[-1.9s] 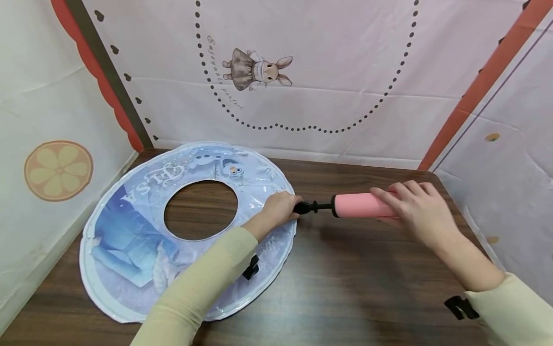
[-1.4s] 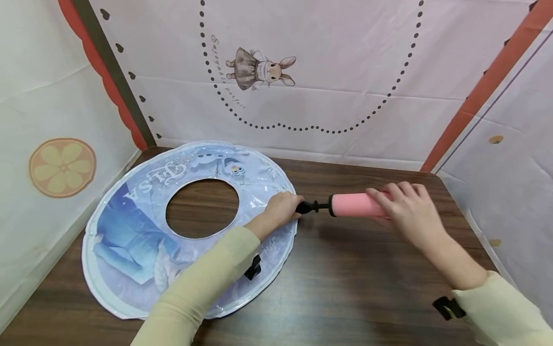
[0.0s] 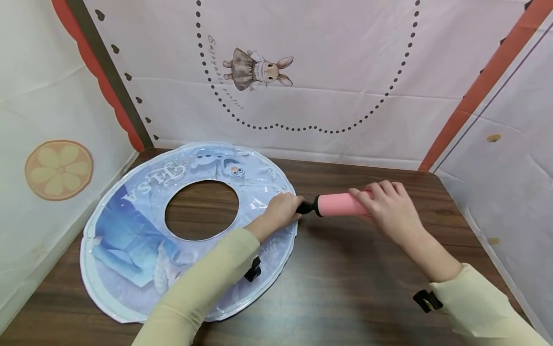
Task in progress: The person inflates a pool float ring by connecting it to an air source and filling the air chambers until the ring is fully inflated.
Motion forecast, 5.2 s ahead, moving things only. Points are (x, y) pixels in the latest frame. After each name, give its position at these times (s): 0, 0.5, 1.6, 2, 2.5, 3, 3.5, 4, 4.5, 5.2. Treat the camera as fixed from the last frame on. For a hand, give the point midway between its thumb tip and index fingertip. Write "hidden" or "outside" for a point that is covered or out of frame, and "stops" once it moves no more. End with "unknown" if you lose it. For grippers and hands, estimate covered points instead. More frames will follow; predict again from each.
pink hand air pump: (340, 205) (353, 206) (344, 205) (387, 198) (342, 204) (353, 203) (368, 204) (342, 206) (395, 201) (343, 207)
right hand: (358, 201) (373, 207) (362, 202) (411, 198) (359, 200) (374, 201) (390, 199) (360, 203) (418, 201) (359, 205)

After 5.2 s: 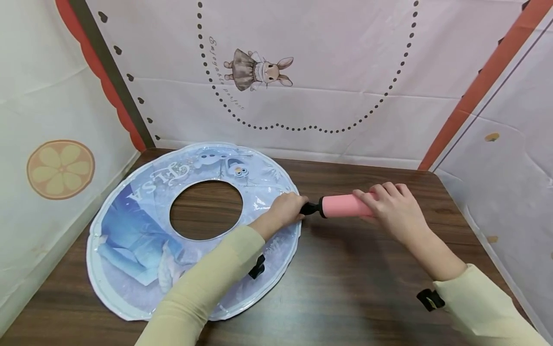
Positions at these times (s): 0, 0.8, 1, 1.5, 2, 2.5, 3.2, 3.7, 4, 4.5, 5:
pink hand air pump: (343, 206) (364, 203) (345, 204) (353, 207) (372, 204) (343, 206) (381, 202) (339, 205) (347, 205) (385, 204) (341, 205)
right hand: (359, 204) (389, 197) (362, 200) (371, 206) (393, 201) (356, 205) (400, 203) (351, 205) (359, 206) (405, 205) (354, 203)

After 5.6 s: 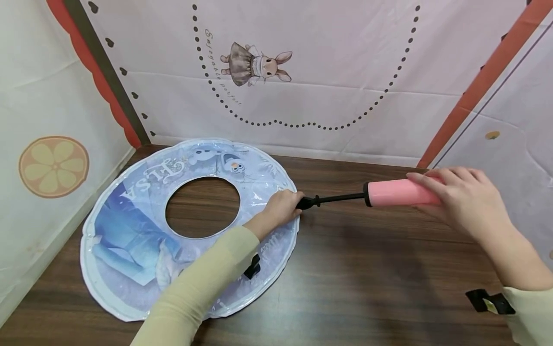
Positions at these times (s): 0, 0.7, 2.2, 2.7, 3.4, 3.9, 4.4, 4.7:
pink hand air pump: (385, 193) (342, 201) (353, 201) (368, 198) (361, 200) (354, 197) (350, 200) (392, 193)
right hand: (403, 193) (355, 198) (372, 197) (390, 191) (381, 196) (377, 190) (369, 197) (409, 192)

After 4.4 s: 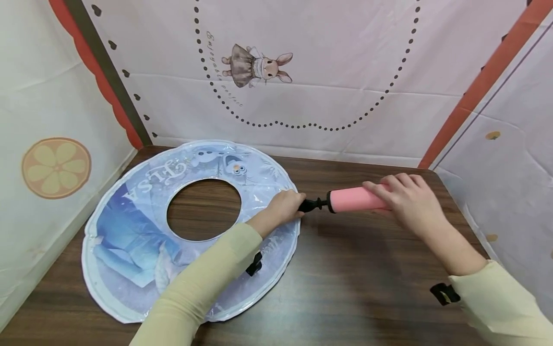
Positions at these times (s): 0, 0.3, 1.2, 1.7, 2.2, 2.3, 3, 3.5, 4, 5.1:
pink hand air pump: (351, 200) (393, 193) (354, 202) (370, 198) (341, 202) (346, 200) (354, 199) (346, 203) (386, 198) (390, 197)
right hand: (370, 196) (410, 191) (373, 199) (395, 196) (357, 198) (365, 198) (375, 194) (363, 200) (404, 198) (409, 196)

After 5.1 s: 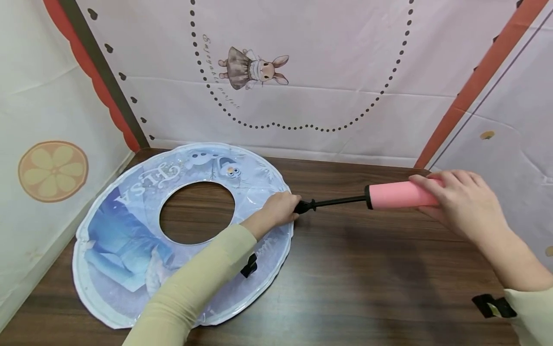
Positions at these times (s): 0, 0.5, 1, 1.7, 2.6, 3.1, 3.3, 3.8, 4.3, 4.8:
pink hand air pump: (386, 196) (338, 206) (356, 206) (335, 202) (380, 199) (335, 203) (340, 204) (384, 194) (337, 203) (368, 202)
right hand: (405, 194) (352, 205) (373, 204) (353, 201) (401, 198) (348, 202) (357, 202) (403, 192) (352, 199) (390, 200)

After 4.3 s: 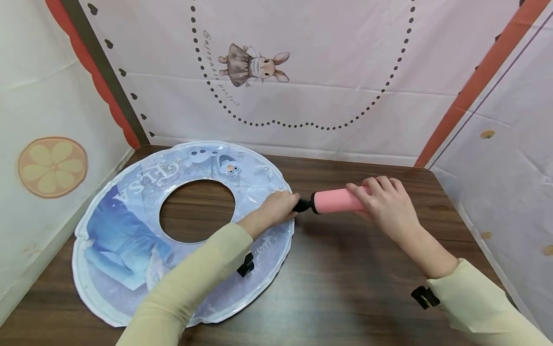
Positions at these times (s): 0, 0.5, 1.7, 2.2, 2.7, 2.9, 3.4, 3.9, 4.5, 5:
pink hand air pump: (336, 201) (368, 200) (373, 199) (349, 206) (350, 202) (374, 198) (343, 201) (351, 199) (359, 198) (333, 200)
right hand: (352, 198) (390, 198) (395, 197) (366, 206) (371, 202) (395, 198) (363, 198) (373, 198) (383, 193) (351, 198)

